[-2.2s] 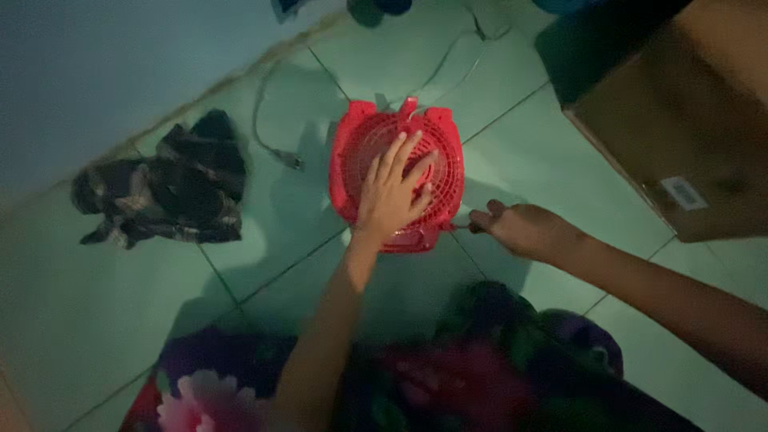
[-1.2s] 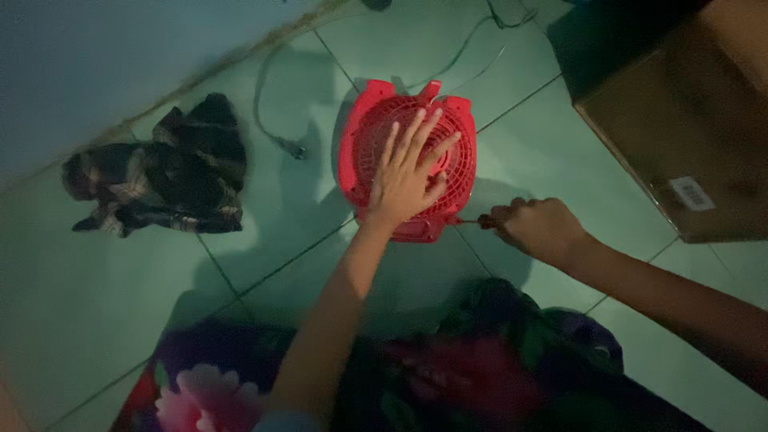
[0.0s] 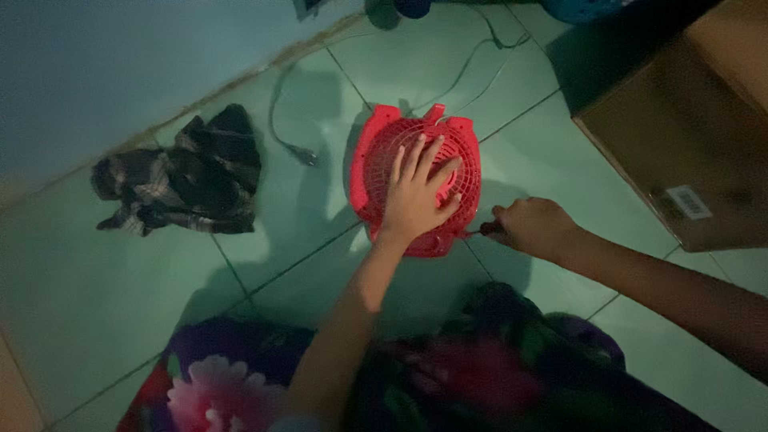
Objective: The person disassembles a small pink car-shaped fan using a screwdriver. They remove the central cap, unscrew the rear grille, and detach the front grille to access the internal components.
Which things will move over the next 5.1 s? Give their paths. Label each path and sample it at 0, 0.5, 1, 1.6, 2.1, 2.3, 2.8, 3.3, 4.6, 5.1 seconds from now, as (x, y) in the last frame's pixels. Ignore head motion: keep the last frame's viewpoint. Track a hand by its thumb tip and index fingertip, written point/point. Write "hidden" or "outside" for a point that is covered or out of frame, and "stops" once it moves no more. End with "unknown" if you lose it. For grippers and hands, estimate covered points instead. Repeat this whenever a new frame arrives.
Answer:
black-handled screwdriver: (488, 228) (502, 235) (496, 235) (501, 237) (507, 236) (505, 243) (504, 254) (498, 234) (499, 229) (506, 244)
right hand: (493, 240)/(510, 225) (524, 252)/(518, 233) (503, 246)/(509, 224) (515, 250)/(516, 234) (528, 242)/(525, 229) (526, 258)/(532, 251) (516, 266)/(529, 282) (531, 250)/(523, 229) (526, 242)/(531, 220) (520, 256)/(544, 262)

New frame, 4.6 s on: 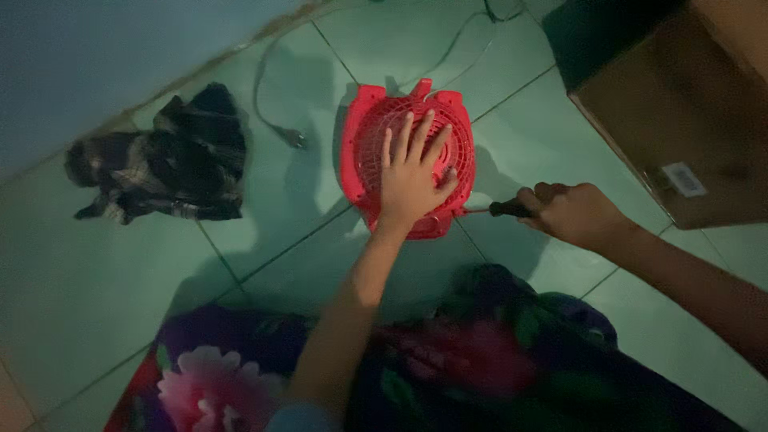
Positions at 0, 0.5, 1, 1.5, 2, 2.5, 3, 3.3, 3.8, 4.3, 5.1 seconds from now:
black-handled screwdriver: (498, 209) (504, 224) (505, 214) (488, 215) (498, 209) (492, 210) (502, 206) (500, 204) (495, 201) (500, 207) (501, 201)
left hand: (452, 171)/(447, 125) (454, 171)/(447, 124) (454, 168)/(453, 120) (453, 171)/(447, 125) (453, 171)/(448, 124) (451, 172)/(446, 128) (451, 171)/(442, 128) (452, 171)/(441, 124) (446, 167)/(426, 117) (449, 165)/(432, 120) (445, 166)/(427, 136)
right hand: (526, 222)/(530, 199) (518, 236)/(542, 242) (527, 231)/(527, 212) (505, 228)/(500, 214) (502, 203)/(535, 213) (510, 224)/(515, 201) (512, 210)/(543, 206) (528, 215)/(524, 190) (506, 210)/(528, 193) (509, 208)/(537, 206) (510, 198)/(540, 204)

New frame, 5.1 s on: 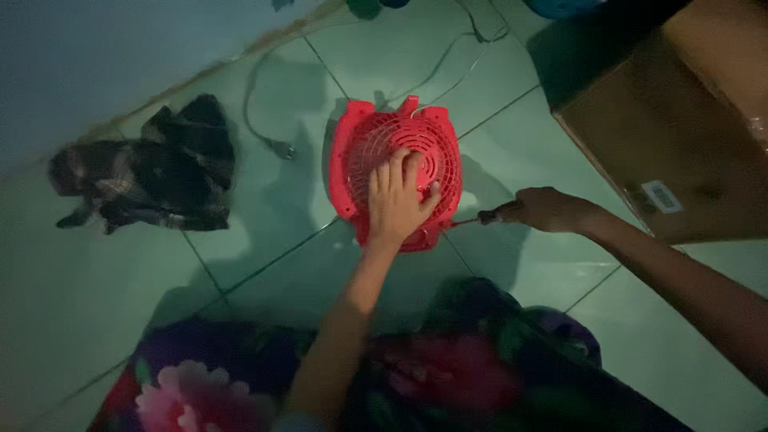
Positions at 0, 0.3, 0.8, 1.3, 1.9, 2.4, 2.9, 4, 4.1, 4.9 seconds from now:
black-handled screwdriver: (487, 217) (488, 229) (465, 235) (477, 224) (481, 229) (477, 239) (476, 238) (470, 232) stops
left hand: (433, 183)/(416, 154) (431, 186)/(423, 138) (433, 183)/(422, 140) (437, 186)/(420, 139) (441, 182)/(426, 136) (437, 150)/(433, 105) (437, 149)/(425, 110) (426, 149)/(413, 113) stops
right hand: (495, 214)/(524, 221) (502, 215)/(527, 243) (485, 248)/(480, 231) (483, 218)/(507, 237) (495, 243)/(493, 220) (494, 255)/(488, 224) (484, 251)/(489, 227) (477, 245)/(491, 224) (471, 239)/(493, 232) (492, 252)/(466, 231)

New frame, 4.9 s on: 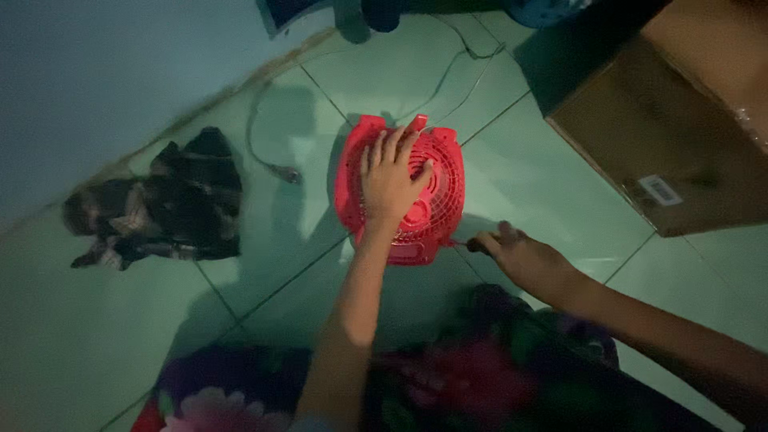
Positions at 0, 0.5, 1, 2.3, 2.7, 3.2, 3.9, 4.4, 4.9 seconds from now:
small pink fan: (400, 190) (401, 191) (401, 190) (406, 182) (405, 180) (395, 186) (392, 181) (373, 176) (402, 160)
black-handled screwdriver: (475, 245) (482, 241) (486, 247) (491, 253) (476, 264) (458, 258) (455, 256) (424, 252) (438, 229)
left hand: (429, 164)/(410, 129) (431, 163)/(417, 130) (431, 162)/(425, 123) (396, 296)/(407, 267) (382, 264)/(388, 247) (384, 266)/(392, 254) (380, 262)/(358, 240) (335, 206)/(321, 202) (376, 159)/(348, 138)
right hand: (500, 258)/(472, 239) (487, 247)/(504, 239) (519, 261)/(508, 235) (504, 270)/(505, 251) (493, 283)/(504, 258) (495, 264)/(465, 246) (466, 254)/(480, 264) (437, 263)/(444, 252) (457, 252)/(462, 224)

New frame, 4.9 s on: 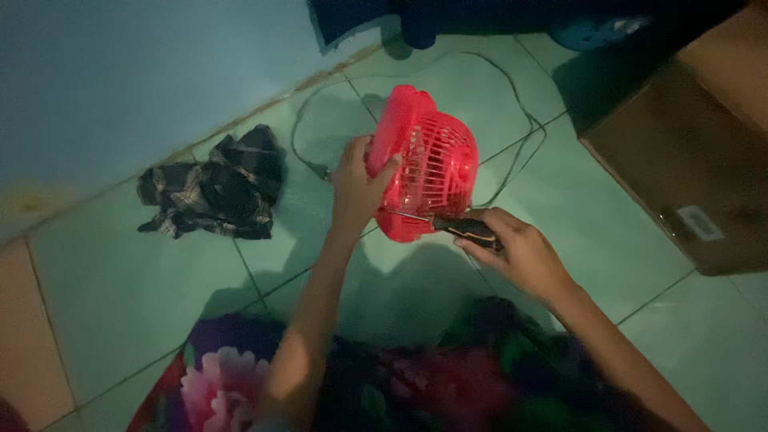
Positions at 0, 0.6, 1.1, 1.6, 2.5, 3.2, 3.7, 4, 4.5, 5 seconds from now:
small pink fan: (421, 162) (446, 167) stops
black-handled screwdriver: (446, 224) (465, 232) (455, 249) (450, 250) (454, 259) (453, 260) (465, 242) (448, 255) (461, 241) (447, 254)
left hand: (397, 158)/(376, 140) (427, 164)/(422, 134) (438, 172)/(438, 137) (410, 167)/(422, 155) (392, 211)/(398, 182) (421, 223)/(406, 188) (421, 223)/(400, 186) (424, 225)/(403, 189) (422, 218)/(401, 188) (420, 217)/(400, 186)
right hand: (462, 246)/(470, 222) (481, 254)/(483, 234) (470, 258)/(470, 265) (451, 273)/(461, 259) (471, 287)/(465, 290) (476, 289)/(465, 287) (483, 271)/(500, 249) (468, 283)/(460, 282) (482, 271)/(491, 245) (472, 279)/(464, 283)

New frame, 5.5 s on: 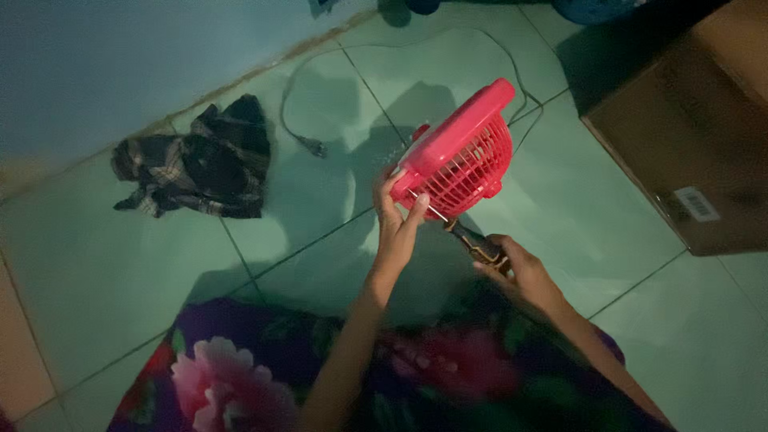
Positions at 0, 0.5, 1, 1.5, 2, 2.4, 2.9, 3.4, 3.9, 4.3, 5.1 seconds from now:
black-handled screwdriver: (460, 230) (451, 237) (455, 232) (456, 242) (486, 267) (495, 265) (469, 238) (468, 236) (468, 238) (460, 240) (450, 246)
left hand: (426, 200)/(403, 168) (422, 198)/(399, 166) (425, 195)/(397, 166) (429, 200)/(406, 169) (412, 201)/(396, 168) (398, 207)/(394, 170) (399, 206)/(406, 181) (422, 212)/(405, 178) stops
right hand: (478, 267)/(488, 242) (485, 257)/(466, 259) (476, 256)/(470, 261) (476, 251)/(471, 250) (503, 290)/(477, 288) (501, 293)/(478, 283) (507, 256)/(488, 245) (499, 261)/(484, 247) (486, 273)/(506, 253) (475, 276)/(496, 254) (481, 249)/(465, 276)

